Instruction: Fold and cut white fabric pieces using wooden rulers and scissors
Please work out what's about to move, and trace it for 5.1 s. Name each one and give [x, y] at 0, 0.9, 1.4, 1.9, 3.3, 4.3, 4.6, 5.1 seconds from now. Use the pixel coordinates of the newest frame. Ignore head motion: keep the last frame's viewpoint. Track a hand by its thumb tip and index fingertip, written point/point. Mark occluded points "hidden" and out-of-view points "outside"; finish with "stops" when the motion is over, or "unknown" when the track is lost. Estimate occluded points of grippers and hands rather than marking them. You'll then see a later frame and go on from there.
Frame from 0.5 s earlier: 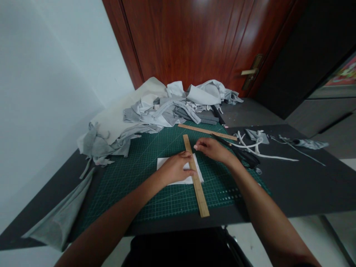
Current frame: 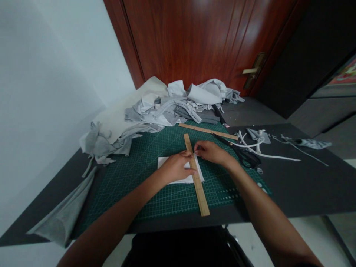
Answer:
pink tailor's chalk: [196, 154] hidden hidden hidden [200, 177] [196, 153] hidden hidden
right hand: [196, 152]/[196, 153] [194, 151]/[192, 155] [194, 152]/[192, 154] [195, 155]/[194, 158] [201, 177]/[200, 179] [197, 151]/[195, 154] stops

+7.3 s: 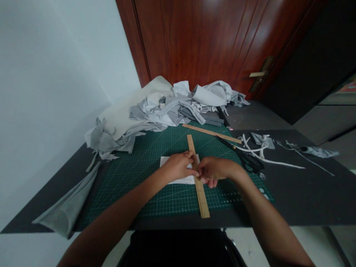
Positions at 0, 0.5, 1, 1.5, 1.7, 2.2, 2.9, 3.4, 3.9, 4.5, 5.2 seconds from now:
folded white fabric piece: [182, 171] [182, 171] [182, 171] [176, 169] [173, 168] [173, 168] [173, 168] [173, 168] [173, 168] [176, 176] [176, 183]
wide wooden ruler: [197, 173] [197, 173] [196, 172] [188, 164] [189, 164] [195, 153] stops
black scissors: [247, 158] [247, 158] [247, 158] [247, 158] [247, 158] [247, 158] [241, 157] [250, 181] [255, 189] outside outside
pink tailor's chalk: [202, 179] [210, 161] [200, 150] [214, 152] stops
left hand: [198, 175]/[195, 167] [197, 174]/[201, 160] [194, 172]/[192, 151] unknown
right hand: [202, 184]/[202, 181] [207, 165]/[209, 163] [200, 150]/[201, 152] [191, 170]/[192, 153] [188, 169]/[185, 154] [199, 154]/[197, 145] [243, 158]/[246, 155] [251, 197]/[250, 186] [255, 205]/[256, 189] outside/[236, 264] outside

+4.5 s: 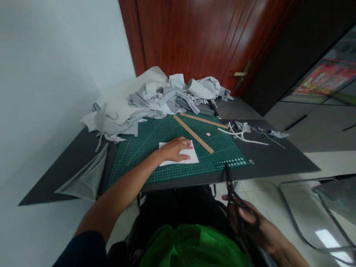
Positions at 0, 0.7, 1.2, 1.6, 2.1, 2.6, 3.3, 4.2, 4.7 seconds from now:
black scissors: [235, 202] [220, 199] [214, 197] [209, 195] [209, 195] [209, 194] [209, 194] [208, 196] [207, 190]
left hand: [189, 159]/[193, 152] [191, 165]/[194, 155] [194, 167]/[193, 154] [195, 167]/[193, 153] [194, 162]/[192, 153] [192, 163]/[192, 153] [193, 166]/[194, 150] [193, 166]/[194, 153] [192, 163]/[194, 154]
right hand: [239, 208]/[226, 200] [231, 222]/[211, 209] unknown

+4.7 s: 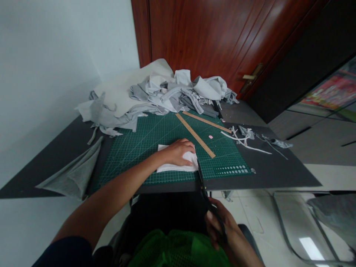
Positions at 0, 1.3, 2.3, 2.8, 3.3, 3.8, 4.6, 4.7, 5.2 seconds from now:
folded white fabric piece: [178, 159] [177, 159] [177, 159] [176, 166] stops
black scissors: [207, 200] [205, 195] [205, 197] [208, 198] [205, 192] [204, 192] [205, 194] [205, 194] [202, 185]
right hand: [207, 211]/[204, 199] [206, 204]/[204, 195] [206, 206]/[203, 198] [212, 208]/[208, 202] [205, 200]/[205, 194] [204, 201]/[204, 194] [207, 204]/[205, 197] [207, 204]/[206, 197] [203, 192]/[203, 188]

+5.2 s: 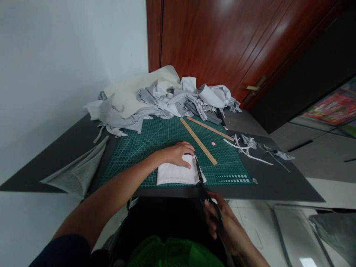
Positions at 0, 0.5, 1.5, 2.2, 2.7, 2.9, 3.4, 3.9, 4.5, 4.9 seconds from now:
black scissors: [204, 191] [203, 191] [203, 191] [202, 184] [202, 185] [202, 185] [202, 185] [202, 182] stops
right hand: [205, 199]/[205, 194] [203, 198]/[203, 194] [204, 198]/[203, 195] [202, 192]/[203, 189] [201, 192]/[202, 189] [202, 193]/[203, 189] [203, 193]/[204, 190] [202, 187]/[204, 187] [201, 187]/[201, 186] [200, 186]/[202, 185]

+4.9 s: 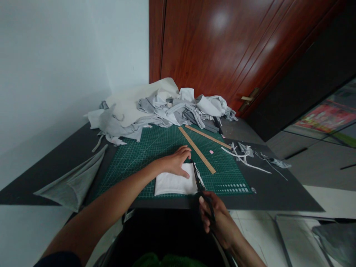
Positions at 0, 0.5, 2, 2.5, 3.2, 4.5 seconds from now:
folded white fabric piece: [175, 179] [172, 172] [172, 170] [174, 169] [179, 156] [182, 153]
black scissors: [201, 191] [219, 201] [209, 134] [211, 134] [224, 125] [224, 125]
thin white fabric strip: [200, 179] [203, 174] [249, 167] stops
left hand: [187, 179]/[191, 161] [182, 168]/[186, 154] [182, 160]/[180, 156] [181, 156]/[177, 156] [183, 143]/[179, 144] [178, 134]/[170, 128]
right hand: [200, 196]/[201, 195] [228, 219]/[222, 210] [208, 145]/[206, 143] [206, 144]/[203, 141] [185, 144]/[184, 142] [188, 143]/[184, 147]

